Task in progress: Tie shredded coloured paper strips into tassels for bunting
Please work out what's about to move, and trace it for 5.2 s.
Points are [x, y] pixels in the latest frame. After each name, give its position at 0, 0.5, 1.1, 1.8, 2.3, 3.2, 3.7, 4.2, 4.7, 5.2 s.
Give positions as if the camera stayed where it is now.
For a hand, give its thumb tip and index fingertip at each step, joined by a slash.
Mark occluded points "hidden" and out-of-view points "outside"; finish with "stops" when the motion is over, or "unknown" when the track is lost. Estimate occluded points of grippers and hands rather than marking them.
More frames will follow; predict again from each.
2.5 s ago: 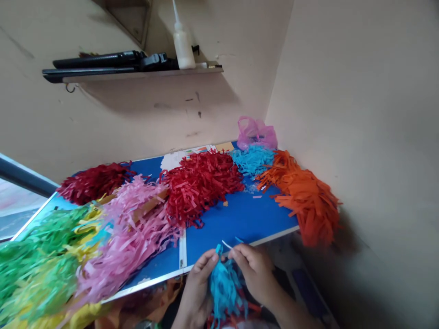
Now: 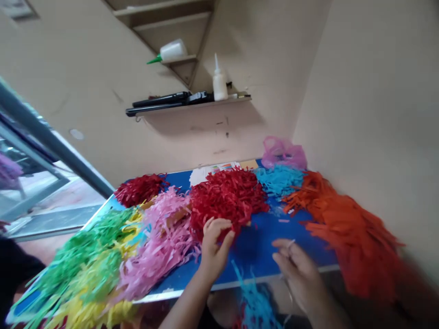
red paper tassel: [221, 233] [233, 278] [248, 323] outside outside outside outside stops
pink paper tassel: hidden hidden hidden hidden hidden hidden [160, 214] [162, 224] [185, 225] [219, 236]
white string with stiff tip: [289, 247] [251, 275] [266, 286] [249, 297] [252, 262] [228, 273] [236, 277] [245, 282] [229, 264] [241, 236]
left hand: [232, 232]/[234, 229] [234, 275]/[233, 261] [239, 276]/[241, 281] [235, 297]/[242, 299] [228, 290]/[226, 292] [236, 302]/[232, 309] [156, 225]/[158, 223] [171, 236]/[174, 240] [178, 245]/[188, 234] [182, 248]/[185, 231]
right hand: [271, 253]/[269, 247] [246, 265]/[246, 275] [246, 273]/[242, 284] [249, 284]/[241, 286] [240, 273]/[237, 279] [235, 279]/[237, 296] unknown

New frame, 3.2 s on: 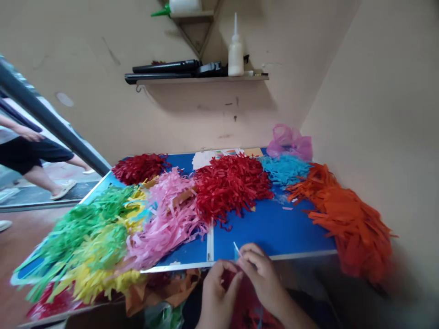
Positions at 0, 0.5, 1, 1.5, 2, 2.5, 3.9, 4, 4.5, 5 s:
red paper tassel: [246, 306] [225, 305] stops
pink paper tassel: hidden [166, 191] [172, 201] [195, 204] [228, 216] [222, 276] [243, 297] [244, 301] [245, 315] [234, 298]
white string with stiff tip: [237, 249] [246, 253] [257, 258] [241, 242] [251, 218] [251, 251] [258, 275] [258, 275] [254, 282] [246, 258]
left hand: [243, 274]/[240, 279] [162, 202]/[164, 201] [182, 213]/[184, 217] [189, 222]/[197, 213] [190, 225]/[193, 210] [219, 260]/[230, 252] [242, 273]/[245, 272] [242, 273]/[246, 270] [241, 278]/[247, 279] [236, 271]/[236, 271]

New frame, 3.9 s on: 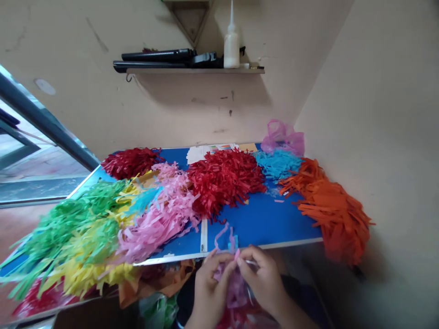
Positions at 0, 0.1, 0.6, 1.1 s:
pink paper tassel: [235, 283] [236, 287] [237, 300] [226, 285]
white string with stiff tip: [250, 262] [249, 263] [246, 270] [238, 248]
right hand: [240, 257]/[239, 266] [240, 257]/[238, 266] [240, 264]/[238, 273] [244, 250]/[239, 243]

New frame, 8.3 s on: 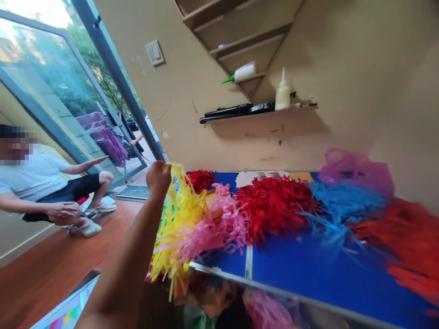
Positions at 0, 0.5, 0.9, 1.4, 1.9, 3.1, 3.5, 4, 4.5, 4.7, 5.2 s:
yellow fringed paper sheet: [182, 201] [251, 231] [275, 242] [291, 259] [292, 260] [291, 262] [290, 261] [289, 259] [286, 256] [285, 253] [283, 252]
left hand: [170, 166]/[170, 166] [253, 244]/[257, 240] [267, 260]/[274, 253] [290, 278]/[303, 278] [282, 277]/[273, 241] [275, 254]/[274, 255] [275, 251]/[272, 256] [273, 252]/[275, 252] [270, 259]/[276, 259] [272, 255]/[274, 256] [273, 246]/[266, 255]

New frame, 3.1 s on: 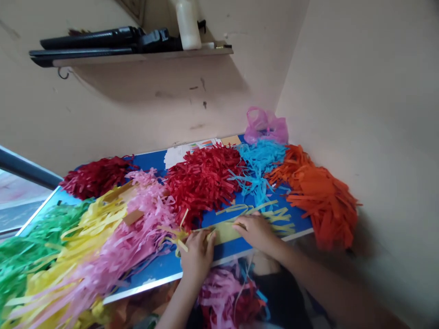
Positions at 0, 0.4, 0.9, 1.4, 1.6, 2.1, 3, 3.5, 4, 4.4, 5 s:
yellow fringed paper sheet: [226, 231] [226, 230] [224, 230] [222, 228] [221, 225] [220, 224] [220, 222] [220, 224] [220, 223] [223, 220] [218, 223]
right hand: [235, 224]/[235, 228] [233, 221]/[237, 225] [233, 218]/[234, 215] [240, 231]/[232, 226] [234, 228]/[234, 224] [230, 215]/[235, 218] [229, 219]/[230, 220] [233, 217]/[236, 218] [231, 220]/[231, 220] [233, 221]/[230, 215] [225, 222]/[228, 224]

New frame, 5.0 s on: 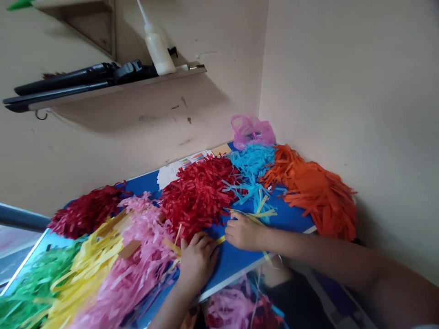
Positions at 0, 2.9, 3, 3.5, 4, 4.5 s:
yellow fringed paper sheet: [221, 239] [247, 324] outside outside outside outside
small pink tie strip: hidden [273, 201] [269, 249] [251, 305] [255, 320] [258, 319]
left hand: [217, 245]/[219, 244] [235, 295]/[234, 286] [239, 297]/[238, 290] [248, 315]/[252, 310] [256, 328]/[249, 311] [252, 327]/[251, 323]
right hand: [228, 237]/[231, 239] [274, 207]/[270, 207] [268, 241]/[263, 242] [253, 302]/[253, 308] [255, 326]/[254, 322] [261, 313]/[259, 323]

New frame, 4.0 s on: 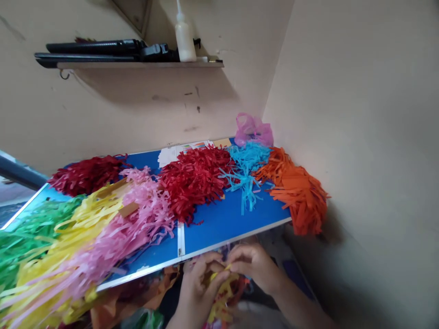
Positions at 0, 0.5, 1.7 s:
yellow fringed paper sheet: [221, 288] [220, 287] [230, 283]
left hand: [227, 273]/[223, 263] [223, 271]/[223, 270] [225, 273]/[232, 275]
right hand: [226, 268]/[226, 268] [232, 264]/[229, 269] [238, 265]/[233, 271]

